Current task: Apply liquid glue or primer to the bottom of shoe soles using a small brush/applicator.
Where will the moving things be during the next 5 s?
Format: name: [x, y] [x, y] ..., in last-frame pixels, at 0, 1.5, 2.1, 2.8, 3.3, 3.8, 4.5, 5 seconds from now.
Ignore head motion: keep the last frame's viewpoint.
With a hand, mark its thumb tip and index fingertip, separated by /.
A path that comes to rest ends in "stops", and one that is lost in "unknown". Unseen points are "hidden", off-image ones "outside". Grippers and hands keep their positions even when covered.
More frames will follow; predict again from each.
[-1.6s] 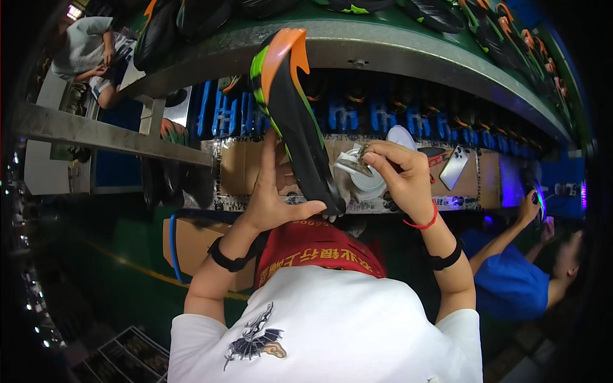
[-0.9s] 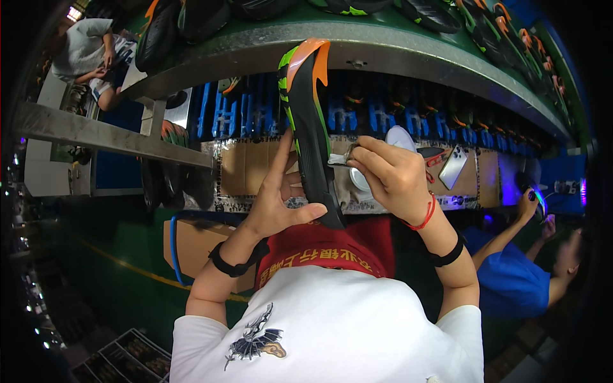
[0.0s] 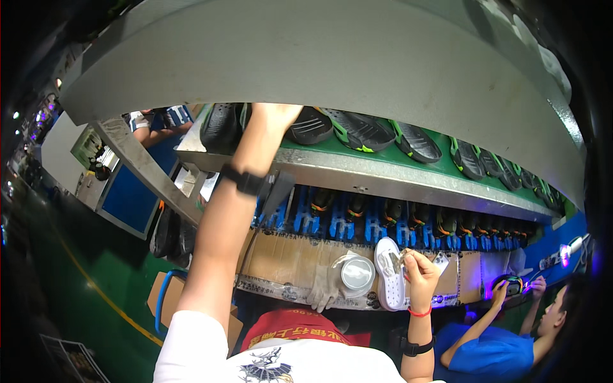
small glue applicator: [399, 260] [329, 277] [338, 284] [350, 290] [346, 286] [357, 279] [352, 276] [346, 283]
black sole with orange-green trim: hidden [168, 227] [147, 268] [280, 255] [281, 248] [267, 257] [279, 286] [282, 311]
black sole with orange-green trim: hidden [177, 223] [160, 258] [298, 254] [306, 246] [311, 231] stops
black sole with orange-green trim: hidden [186, 223] [170, 249] [310, 253] [316, 248] [321, 235] stops
left hand: [266, 61]/[295, 58] [185, 216]/[187, 214] [160, 290]/[166, 282] [279, 277]/[281, 276] [269, 254]/[289, 262] [304, 298]/[307, 265] [332, 308]/[329, 245] [310, 265]/[308, 245]
right hand: [407, 259]/[406, 253] [338, 270]/[339, 271] [349, 280]/[349, 280] [359, 288]/[358, 287] [356, 284]/[355, 282] [370, 278]/[367, 276] [363, 282]/[366, 274] [359, 282]/[360, 277]

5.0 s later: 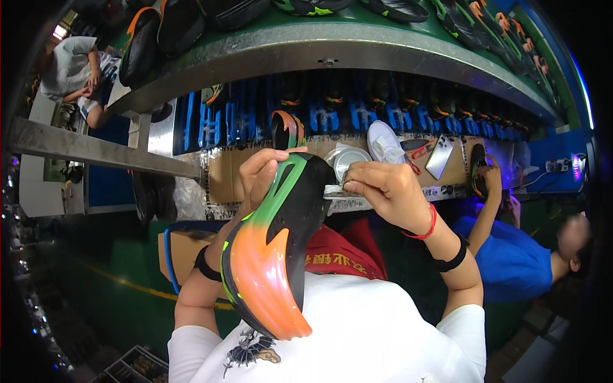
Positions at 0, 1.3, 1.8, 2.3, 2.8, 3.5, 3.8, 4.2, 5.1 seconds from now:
small glue applicator: [336, 191] [330, 163] [352, 156] [482, 196] [460, 186] [350, 178] [343, 177] [351, 170] [346, 174]
black sole with orange-green trim: [278, 235] [292, 139] [303, 126] [460, 78] [465, 23] [465, 23] [465, 23] hidden hidden
black sole with orange-green trim: [283, 130] [283, 130] [283, 130] [283, 130] [283, 130] [283, 130] [283, 130] [275, 151] [268, 170]
left hand: [284, 177]/[275, 151] [313, 219]/[269, 132] [330, 203]/[290, 120] [491, 82]/[495, 87] [499, 27]/[499, 39] [254, 185]/[246, 172] [253, 183]/[247, 181] [251, 170]/[265, 166] [304, 201]/[282, 138]
right hand: [352, 187]/[352, 179] [346, 167]/[348, 159] [370, 166]/[372, 159] [493, 200]/[490, 194] [471, 192]/[469, 186] [355, 177]/[354, 175] [352, 176]/[350, 177] [357, 171]/[359, 172] [359, 173]/[360, 169]

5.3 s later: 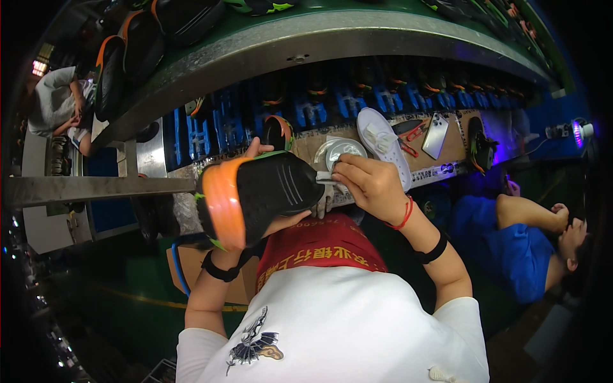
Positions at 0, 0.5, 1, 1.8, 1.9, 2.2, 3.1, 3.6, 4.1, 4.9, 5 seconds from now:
small glue applicator: [327, 177] [324, 168] [320, 182] [322, 163] [319, 164] [320, 160] [487, 163] [484, 193] [403, 168] [335, 171] [333, 171]
black sole with orange-green trim: [261, 194] [261, 210] [274, 219] [267, 139] [274, 140] [279, 142] [459, 75] [486, 12] [483, 3] stops
left hand: [303, 206]/[277, 145] [302, 195]/[261, 140] [294, 170]/[272, 143] [302, 202]/[252, 132] [305, 207]/[258, 134] [309, 209]/[265, 132] [445, 118]/[437, 83] [503, 5]/outside [210, 160]/[209, 152] [151, 253]/[158, 233] [148, 251]/[155, 231]
right hand: [340, 176]/[341, 168] [339, 171]/[337, 162] [334, 174]/[334, 168] [340, 157]/[342, 150] [336, 162]/[339, 154] [336, 162]/[339, 154] [495, 170]/[494, 164] [496, 201]/[494, 195] [418, 171]/[416, 162] [344, 165]/[343, 162] [340, 166]/[339, 162]

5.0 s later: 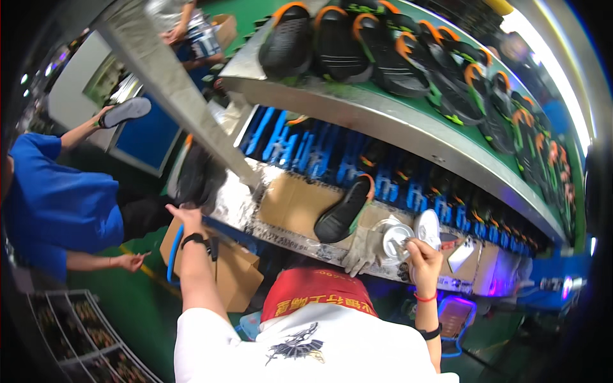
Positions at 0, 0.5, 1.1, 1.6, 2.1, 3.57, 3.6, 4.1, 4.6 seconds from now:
small glue applicator: [400, 247] [376, 236] [383, 242] [378, 244] [374, 247] [384, 248] [382, 247] [392, 240] [398, 245]
black sole with orange-green trim: [192, 174] hidden hidden hidden hidden [257, 176] [251, 187] [296, 204] [352, 208]
black sole with orange-green trim: [204, 176] hidden hidden hidden hidden [271, 191] [266, 195] [271, 198] [279, 201]
black sole with orange-green trim: [216, 177] hidden hidden hidden hidden [290, 204] [285, 207] hidden hidden
left hand: [166, 204]/[183, 192] [203, 197]/[205, 190] [236, 241]/[244, 220] [264, 240]/[258, 217] [245, 194]/[240, 186] [286, 200]/[285, 188] [280, 203]/[279, 191] [280, 232]/[294, 207] [348, 267]/[348, 219]
right hand: [409, 246]/[408, 243] [390, 236]/[388, 233] [394, 242]/[392, 238] [388, 246]/[387, 242] [383, 248]/[381, 245] [388, 248]/[386, 247] [389, 247]/[388, 246] [395, 243]/[396, 245] [403, 246]/[403, 246]

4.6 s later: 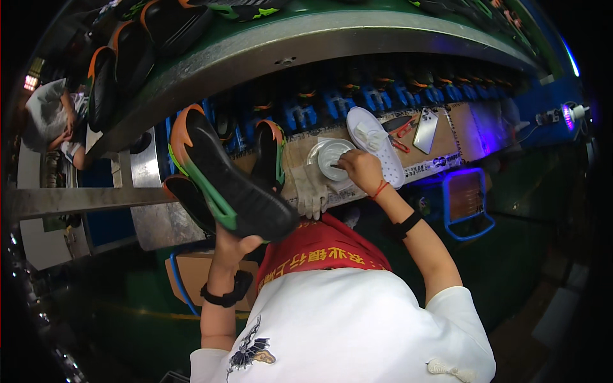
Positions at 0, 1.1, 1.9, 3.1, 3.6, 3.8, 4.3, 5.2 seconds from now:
small glue applicator: [336, 165] [312, 195] [297, 171] [295, 213] [309, 192] [339, 176] [395, 148] outside
black sole with orange-green trim: [228, 177] [258, 145] [266, 138] [281, 238] [253, 173] [237, 183] [291, 148] [273, 141]
left hand: [251, 240]/[244, 184] [299, 228]/[244, 162] [297, 235]/[219, 150] [232, 206]/[257, 183] [272, 212]/[246, 174] [263, 235]/[214, 197] [295, 234]/[273, 154] [278, 222]/[261, 153]
right hand: [342, 162]/[343, 162] [326, 192]/[324, 184] [316, 175]/[316, 163] [309, 200]/[309, 195] [325, 184]/[320, 180] [350, 167]/[346, 166] [408, 145]/[401, 139] outside

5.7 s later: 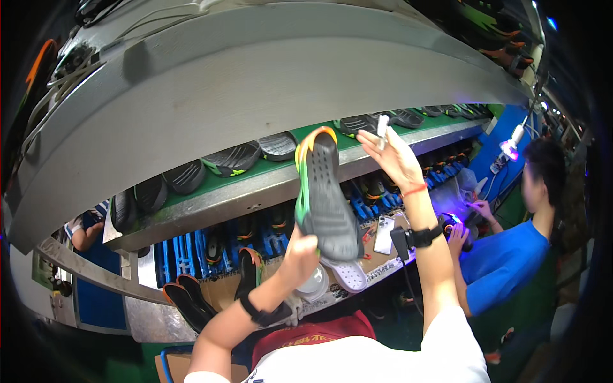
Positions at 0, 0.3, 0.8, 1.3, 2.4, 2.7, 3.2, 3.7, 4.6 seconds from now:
small glue applicator: [382, 128] [407, 186] [399, 208] [351, 229] [305, 277] [306, 281] [304, 280] [277, 290] [277, 296]
black sole with orange-green trim: [326, 196] [311, 145] [304, 122] [264, 130] [264, 130] hidden hidden hidden hidden
black sole with orange-green trim: [188, 306] [188, 306] [188, 306] [188, 306] [188, 306] [184, 304] [190, 290] [212, 274] [214, 271]
left hand: [310, 241]/[319, 205] [314, 155]/[329, 147] [326, 129]/[338, 131] [286, 218]/[266, 198] [185, 317]/[180, 323] [177, 318]/[174, 320] [187, 322]/[198, 295] [264, 324]/[204, 275] [268, 321]/[214, 271]
right hand: [387, 131]/[374, 127] [417, 188]/[408, 182] [410, 214]/[399, 210] [364, 227]/[354, 225] [311, 276]/[313, 275] [310, 279]/[312, 278] [309, 278]/[311, 277] [290, 287]/[289, 281] [287, 290]/[284, 284]

